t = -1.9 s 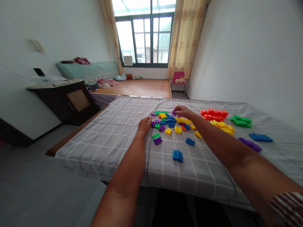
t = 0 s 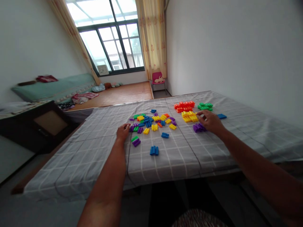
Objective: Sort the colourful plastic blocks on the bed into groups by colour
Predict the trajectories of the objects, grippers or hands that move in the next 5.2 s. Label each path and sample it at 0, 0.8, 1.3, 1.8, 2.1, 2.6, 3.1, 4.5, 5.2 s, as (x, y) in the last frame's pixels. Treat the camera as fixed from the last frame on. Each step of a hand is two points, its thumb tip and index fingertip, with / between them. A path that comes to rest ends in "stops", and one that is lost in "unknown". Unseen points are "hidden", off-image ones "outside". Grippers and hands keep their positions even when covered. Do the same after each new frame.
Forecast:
blue block: (148, 119) (148, 119) (147, 120) (164, 112) (217, 105) (225, 113) (226, 114) (228, 115) (228, 115)
blue block: (154, 151) (154, 151) (154, 151) (154, 151) (154, 151) (154, 151) (154, 151) (198, 102) (228, 112)
right hand: (198, 117)/(197, 116) (156, 122)/(155, 121) (147, 122)/(144, 119) (164, 114)/(166, 111) (217, 102)/(215, 103) (224, 111)/(227, 111) (227, 114)/(228, 114) (197, 105)/(196, 101) (225, 115)/(224, 112)

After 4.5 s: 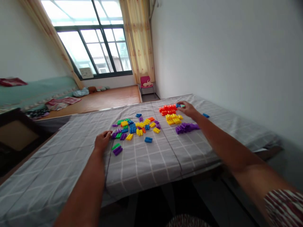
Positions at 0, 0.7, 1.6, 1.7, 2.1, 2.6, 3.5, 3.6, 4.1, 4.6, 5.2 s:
blue block: (179, 105) (206, 114) (202, 116) (202, 116) (202, 116) (202, 116) hidden hidden hidden hidden hidden
blue block: (132, 124) (132, 124) (132, 124) (132, 124) (132, 124) (153, 111) (195, 116) stops
right hand: (178, 109)/(177, 105) (204, 116)/(203, 114) (164, 114)/(160, 110) (148, 122)/(144, 119) (129, 124)/(131, 122) (152, 113)/(152, 109) (195, 115)/(197, 115) (194, 116)/(196, 116) (205, 108)/(205, 108) (204, 115)/(205, 114) (137, 127)/(134, 127)

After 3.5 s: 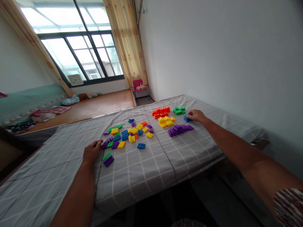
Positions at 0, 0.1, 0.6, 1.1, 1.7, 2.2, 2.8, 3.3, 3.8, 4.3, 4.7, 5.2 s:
bunch of blue blocks: (125, 136) (125, 136) (125, 136) (125, 136) (125, 136) (126, 137) (128, 136) (141, 120) (200, 117) (197, 119) (195, 122) (198, 121)
right hand: (187, 116)/(189, 116) (187, 117)/(189, 117) (195, 108)/(196, 109) (195, 115)/(196, 115) (130, 134)/(126, 134) (126, 132)/(121, 134) (132, 137)/(126, 138) (140, 125)/(139, 120) (197, 118)/(202, 118) (194, 119)/(200, 121) (200, 115)/(204, 117) (203, 117)/(204, 118)

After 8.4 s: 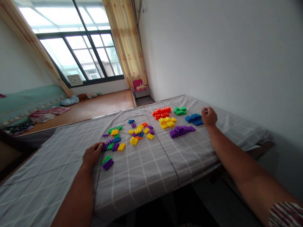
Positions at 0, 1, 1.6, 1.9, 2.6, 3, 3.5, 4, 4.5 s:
blue block: (141, 134) (141, 132) (128, 129) stops
blue block: (131, 121) (131, 121) (131, 123) (130, 123) (200, 109) (209, 115) (204, 118) (203, 119) hidden
right hand: (203, 109)/(203, 110) (143, 134)/(141, 131) (129, 124)/(131, 122) (129, 125)/(129, 121) (196, 110)/(198, 109) (206, 115)/(209, 114) (200, 120)/(205, 117) (213, 112)/(212, 113) (143, 130)/(141, 127)

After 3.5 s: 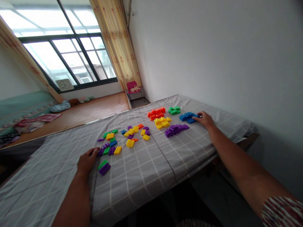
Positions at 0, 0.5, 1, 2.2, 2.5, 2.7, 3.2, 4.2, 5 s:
blue block: (124, 132) (124, 132) (124, 132) (123, 134) (122, 139) (122, 139) (128, 134) (192, 117) (193, 115)
blue block: (113, 144) (113, 144) (113, 144) (113, 144) (115, 145) (116, 145) (121, 138) (189, 118) (189, 118)
right hand: (193, 118)/(198, 115) (204, 110)/(204, 111) (138, 131)/(137, 129) (123, 139)/(121, 135) (121, 146)/(119, 141) (120, 147)/(120, 141) (127, 140)/(125, 135) (191, 121)/(187, 116) (192, 116)/(190, 115)

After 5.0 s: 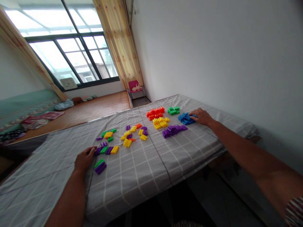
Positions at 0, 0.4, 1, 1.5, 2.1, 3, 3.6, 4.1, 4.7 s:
yellow block: (115, 149) (118, 148) (122, 145) (124, 143) (123, 144) (126, 139) (127, 139) (123, 138) hidden
yellow block: (127, 143) (127, 143) (127, 143) (128, 144) (126, 142) (128, 137) (129, 137) (127, 135) (125, 137)
yellow block: (143, 137) (143, 137) (142, 137) (141, 136) (140, 135) (139, 134) (145, 132) (135, 132) (136, 132)
yellow block: (141, 132) (141, 132) (141, 132) (141, 132) (141, 132) (140, 132) (140, 131) (132, 130) (127, 125)
left hand: (94, 149)/(96, 148) (95, 150)/(97, 149) (123, 146)/(130, 140) (127, 141)/(129, 145) (125, 147)/(127, 141) (128, 143)/(129, 135) (128, 142)/(128, 135) (126, 140)/(125, 133) (127, 127)/(126, 123)
right hand: (191, 117)/(189, 116) (171, 121)/(169, 121) (138, 142)/(136, 143) (141, 140)/(138, 140) (139, 141)/(140, 142) (138, 135)/(137, 134) (148, 140)/(144, 137) (135, 143)/(134, 136) (143, 144)/(142, 142)

